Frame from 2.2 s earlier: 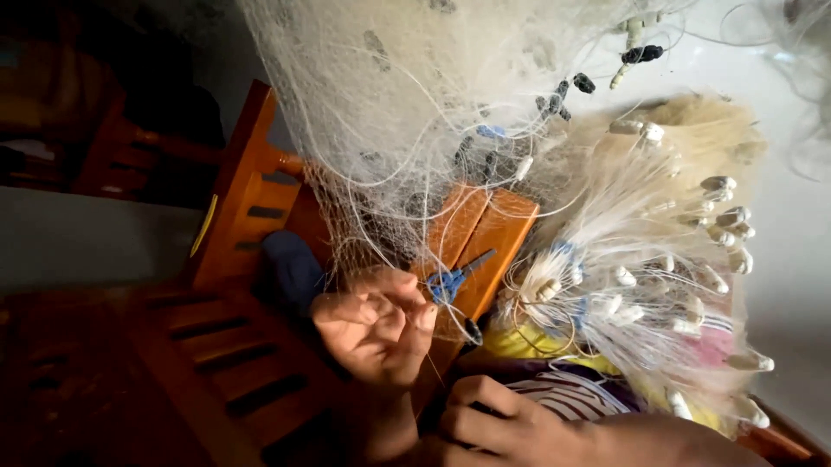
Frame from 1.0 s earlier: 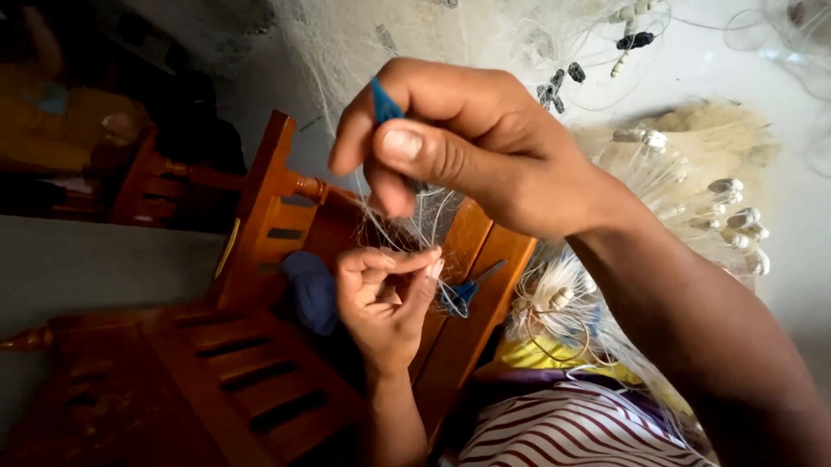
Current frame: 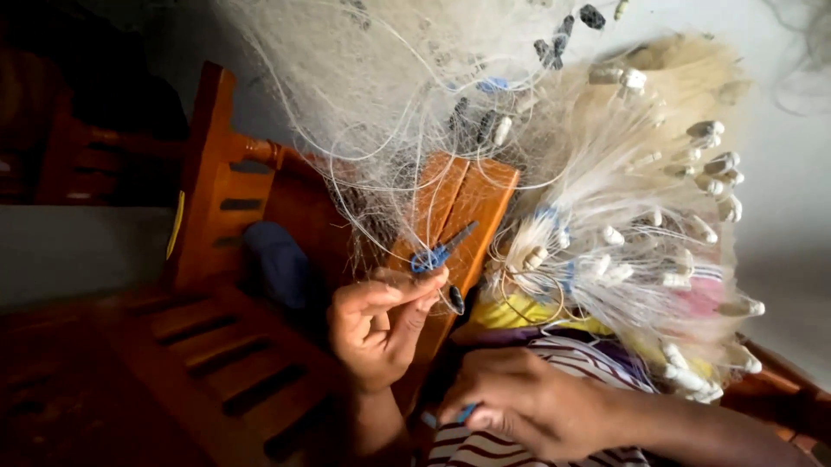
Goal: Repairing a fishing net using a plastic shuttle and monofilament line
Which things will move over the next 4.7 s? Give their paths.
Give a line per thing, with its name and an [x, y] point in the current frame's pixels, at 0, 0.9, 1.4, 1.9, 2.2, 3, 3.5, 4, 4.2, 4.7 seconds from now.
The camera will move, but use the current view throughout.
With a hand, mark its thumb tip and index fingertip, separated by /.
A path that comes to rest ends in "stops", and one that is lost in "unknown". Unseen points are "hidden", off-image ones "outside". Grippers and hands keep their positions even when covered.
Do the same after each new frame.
blue plastic netting shuttle: [457, 415] [460, 455] [449, 299] [462, 281] [466, 277] [423, 390] [415, 323] [404, 244] [407, 248] [372, 281]
white monofilament fishing net: [396, 104] [396, 94] [378, 72] [362, 80] [362, 85] [340, 96] [339, 83] [337, 79] [329, 83] [334, 69]
left hand: [429, 301]/[394, 297] [410, 290]/[369, 284] [392, 261]/[358, 273] [387, 262]/[358, 274] [391, 265]/[364, 274] [375, 301]/[353, 279] [380, 275]/[349, 273] [384, 283]/[352, 274] [383, 289]/[351, 280] [367, 301]/[339, 284]
right hand: [476, 423]/[444, 422] [466, 461]/[429, 444] [444, 300]/[428, 266] [417, 292]/[397, 283] [423, 288]/[405, 282] [434, 366]/[408, 334] [476, 317]/[432, 224] [391, 250]/[404, 239] [408, 258]/[414, 245] [368, 309]/[338, 287]

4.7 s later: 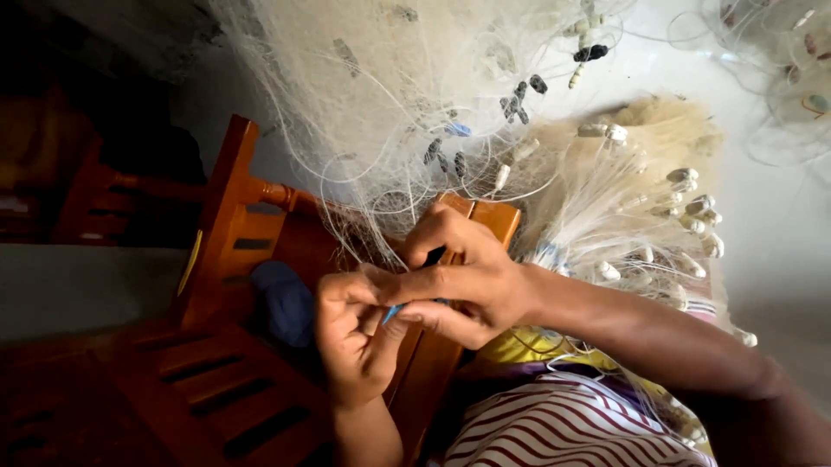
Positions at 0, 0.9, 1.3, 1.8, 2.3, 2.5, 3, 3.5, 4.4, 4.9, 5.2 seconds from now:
blue plastic netting shuttle: [413, 285] [472, 212] [498, 195] [501, 221] [521, 229] [524, 225] [521, 224] [519, 225] [458, 238] [459, 243] [463, 361]
white monofilament fishing net: [383, 117] [410, 102] [420, 94] [422, 93] [403, 114] [406, 114] [422, 109] [433, 104] [428, 107] [421, 112] [418, 119]
left hand: [401, 310]/[375, 297] [422, 290]/[385, 273] [422, 285]/[387, 272] [428, 280]/[406, 252] [393, 257]/[403, 239] [389, 274]/[396, 259] [390, 286]/[395, 267] [423, 303]/[407, 260] [449, 289]/[416, 266] [441, 303]/[425, 274] [462, 313]/[418, 283]
right hand: [410, 309]/[384, 291] [435, 226]/[436, 214] [422, 222]/[427, 221] [448, 253]/[453, 255] [467, 261]/[470, 256] [468, 254]/[474, 255] [467, 254]/[473, 253] [466, 256]/[473, 254] [474, 222]/[458, 219] [441, 288]/[419, 261] [458, 416]/[435, 424]

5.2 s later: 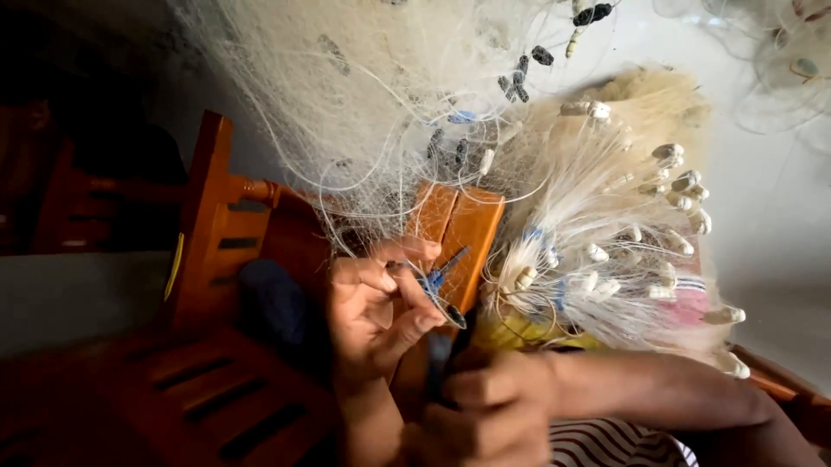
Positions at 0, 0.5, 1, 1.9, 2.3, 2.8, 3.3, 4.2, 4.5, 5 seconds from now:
blue plastic netting shuttle: [438, 363] [429, 350] [419, 335] [470, 268] [498, 247] [513, 245] [520, 261] [440, 242] [424, 237] [400, 274]
white monofilament fishing net: [370, 110] [383, 112] [395, 100] [399, 107] [396, 117] [388, 125] [388, 113] [389, 103] [383, 98] [384, 97]
left hand: [433, 314]/[384, 287] [406, 333]/[389, 284] [416, 296]/[384, 279] [415, 274]/[389, 279] [411, 279]/[385, 287] [407, 278]/[381, 279] [395, 266]/[368, 276] [366, 251]/[378, 273] [369, 246]/[383, 268] [381, 257]/[404, 254]
right hand: [433, 421]/[411, 431] [444, 276]/[453, 260] [432, 350]/[423, 342] [460, 264]/[456, 243] [454, 267]/[455, 260] [472, 277]/[467, 272] [452, 295]/[441, 294] [431, 242]/[438, 232] [429, 241]/[428, 233] [398, 289]/[417, 278]

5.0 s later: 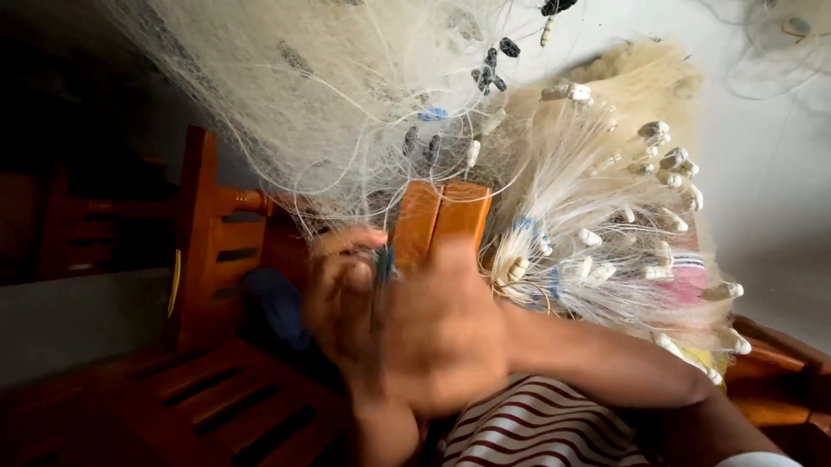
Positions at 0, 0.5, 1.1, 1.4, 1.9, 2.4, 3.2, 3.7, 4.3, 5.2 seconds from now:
blue plastic netting shuttle: [383, 279] [405, 278] [405, 262] [430, 264] [466, 266] [468, 333] [468, 309] [361, 294] [260, 369] [306, 406]
white monofilament fishing net: [344, 104] [351, 102] [359, 98] [370, 91] [368, 102] [362, 104] [306, 77] [306, 44] [273, 112] [301, 119]
left hand: [353, 267]/[382, 261] [347, 268]/[375, 288] [358, 265]/[380, 275] [379, 265]/[376, 258] [395, 266]/[369, 278] [392, 266]/[373, 277] [361, 354]/[346, 263] [338, 284]/[321, 271] [271, 327]/[277, 315] [308, 356]/[322, 358]
right hand: [383, 294]/[401, 281] [416, 283]/[404, 271] [404, 271]/[391, 254] [423, 256]/[402, 240] [446, 263]/[430, 230] [437, 302]/[406, 283] [425, 307]/[418, 299] [411, 300]/[403, 287] [453, 281]/[444, 268] [400, 304]/[380, 289]

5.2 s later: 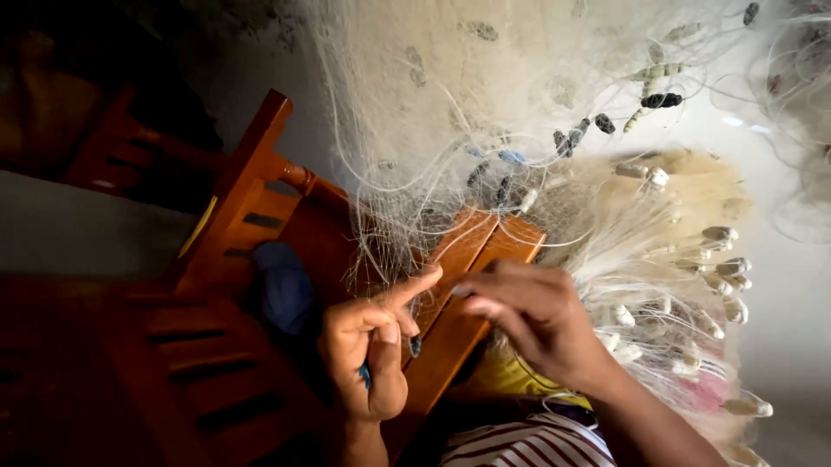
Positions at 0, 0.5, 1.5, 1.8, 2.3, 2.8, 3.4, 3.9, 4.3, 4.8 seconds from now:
blue plastic netting shuttle: [365, 376] [375, 364] [373, 316] [364, 306] [348, 296] [404, 279] [362, 295] [352, 324] [362, 328] [385, 314]
white monofilament fishing net: [454, 110] [464, 93] [472, 93] [466, 95] [451, 94] [440, 97] [443, 109] [445, 117] [452, 120] [466, 113]
small metal nail clipper: [461, 292] [437, 283] [466, 298] [490, 235] [447, 257] [486, 247] [476, 257] [470, 270] [505, 283] [546, 280]
left hand: [385, 327]/[386, 336] [402, 317]/[399, 320] [399, 285]/[407, 273] [382, 270]/[391, 266] [352, 254]/[361, 244] [369, 239]/[406, 236] [386, 262]/[391, 249] [381, 296]/[383, 283] [399, 287]/[396, 273] [421, 265]/[424, 257]
right hand: [471, 309]/[452, 290] [439, 298]/[441, 274] [467, 310]/[462, 304] [484, 255]/[486, 248] [395, 273]/[398, 265] [433, 274]/[436, 271] [425, 280]/[430, 277] [428, 289]/[427, 283] [434, 306]/[451, 248] [480, 270]/[478, 259]

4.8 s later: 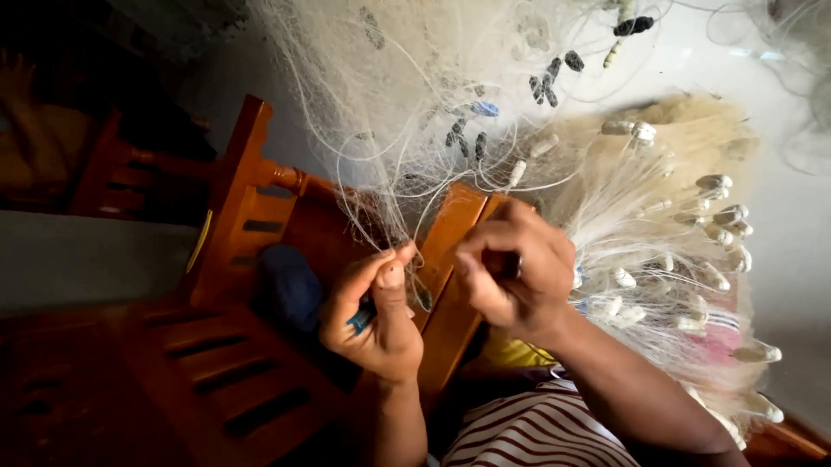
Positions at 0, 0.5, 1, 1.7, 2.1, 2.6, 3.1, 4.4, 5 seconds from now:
blue plastic netting shuttle: [361, 318] [367, 300] [362, 304] [377, 316] [371, 306] [343, 305] [372, 292] [426, 271] [446, 285]
white monofilament fishing net: [415, 104] [435, 89] [437, 84] [436, 92] [422, 98] [403, 47] [370, 23] [400, 54] [400, 54]
small metal nail clipper: [517, 266] [470, 268] [458, 264] [440, 257] [442, 252] hidden hidden hidden hidden
left hand: [391, 265]/[395, 256] [396, 246]/[398, 238] [396, 260]/[394, 246] [412, 269]/[410, 260] [401, 262]/[398, 252] [273, 268]/[274, 261] [308, 228]/[310, 226] [377, 206]/[392, 204] [391, 232]/[398, 229]
right hand: [449, 264]/[447, 253] [437, 248]/[435, 231] [480, 245]/[453, 235] [442, 276]/[439, 249] [449, 258]/[445, 240] [473, 243]/[497, 234] [504, 254]/[501, 243] [462, 281]/[448, 261] [458, 286]/[454, 272]

